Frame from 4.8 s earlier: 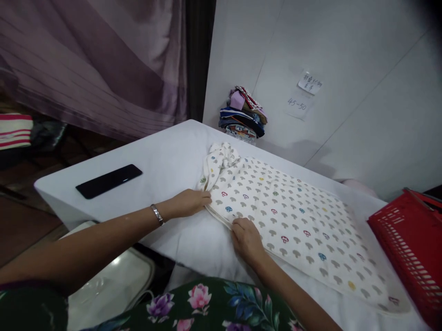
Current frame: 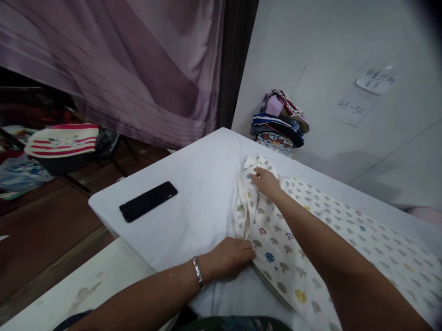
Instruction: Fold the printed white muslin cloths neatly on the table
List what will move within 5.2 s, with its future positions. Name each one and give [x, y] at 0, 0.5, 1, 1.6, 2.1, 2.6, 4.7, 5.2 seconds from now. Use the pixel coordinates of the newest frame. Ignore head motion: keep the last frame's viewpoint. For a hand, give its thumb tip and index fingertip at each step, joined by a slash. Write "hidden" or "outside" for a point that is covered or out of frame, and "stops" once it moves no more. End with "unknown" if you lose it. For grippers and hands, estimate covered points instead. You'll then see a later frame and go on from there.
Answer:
white mushroom-print muslin cloth: [325, 232] [335, 236] [342, 240] [332, 233] [329, 227] [331, 228] [291, 223] [292, 226]
right hand: [250, 176]/[253, 171] [251, 183]/[250, 171] [258, 181]/[256, 171] [243, 186]/[241, 179] [250, 175]/[248, 178] [238, 174]/[235, 176] [255, 168]/[257, 171] [246, 165]/[254, 171]

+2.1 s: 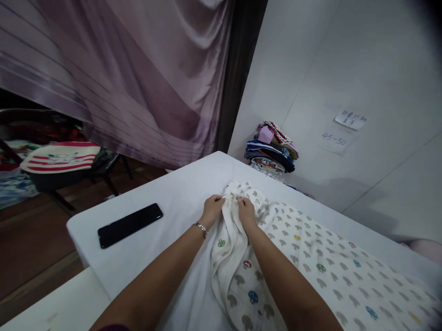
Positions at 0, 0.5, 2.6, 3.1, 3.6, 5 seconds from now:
white mushroom-print muslin cloth: [318, 262] [318, 264] [279, 255] [279, 259] [275, 254] [261, 232]
left hand: [226, 199]/[225, 200] [225, 196]/[226, 196] [211, 245]/[212, 249] [205, 247]/[208, 252] [161, 221]/[163, 218] [142, 210]/[143, 204]
right hand: [239, 200]/[237, 203] [227, 199]/[224, 201] [246, 192]/[248, 196] [237, 189]/[244, 196] [254, 172]/[256, 173] [198, 220]/[202, 208]

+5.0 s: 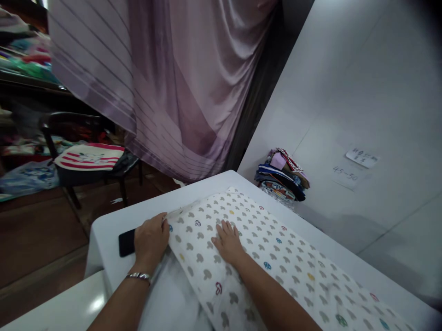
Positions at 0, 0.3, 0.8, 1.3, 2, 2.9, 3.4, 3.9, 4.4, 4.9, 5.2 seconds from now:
white mushroom-print muslin cloth: [280, 265] [286, 268] [292, 277] [295, 284] [297, 286] [298, 290] [319, 307] [320, 309] [322, 314] [325, 314] [328, 320]
left hand: [165, 221]/[164, 216] [167, 220]/[167, 213] [171, 221]/[173, 213] [172, 264]/[173, 261] [199, 282]/[200, 285] [199, 286]/[194, 284] [206, 279]/[204, 281] outside/[235, 325] outside outside [232, 329]/outside
right hand: [212, 241]/[216, 227] [198, 292]/[200, 263] [214, 323]/[208, 301] [213, 305]/[206, 296] [213, 295]/[205, 284] outside/[201, 303] outside/[226, 330] outside outside outside outside

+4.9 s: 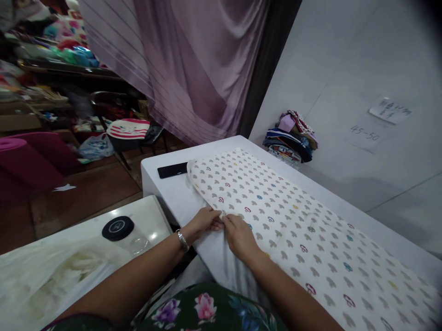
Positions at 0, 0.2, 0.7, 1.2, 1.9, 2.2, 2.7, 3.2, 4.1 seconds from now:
white mushroom-print muslin cloth: [285, 209] [286, 213] [288, 216] [274, 204] [271, 200] [271, 200] [270, 198] [268, 198] [266, 196]
left hand: [223, 212]/[221, 214] [223, 211]/[219, 213] [215, 201]/[214, 202] [207, 196]/[206, 197] unknown
right hand: [228, 230]/[221, 220] [237, 236]/[229, 221] [238, 236]/[231, 224] [244, 241]/[230, 226] [230, 224]/[220, 212] [229, 224]/[218, 213] [226, 227]/[214, 215] [226, 226]/[214, 215] [216, 225]/[209, 215]

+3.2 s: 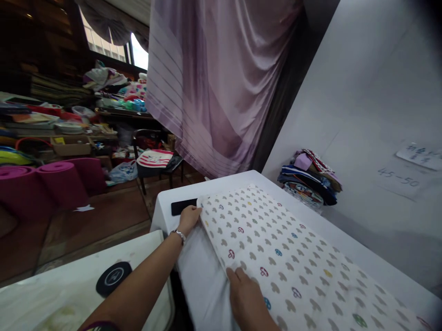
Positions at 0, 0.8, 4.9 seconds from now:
white mushroom-print muslin cloth: [294, 256] [291, 253] [299, 272]
left hand: [201, 209]/[201, 212] [197, 205]/[194, 207] [271, 196]/[277, 196]
right hand: [239, 291]/[226, 270] [227, 287]/[219, 269] [347, 253]/[343, 244]

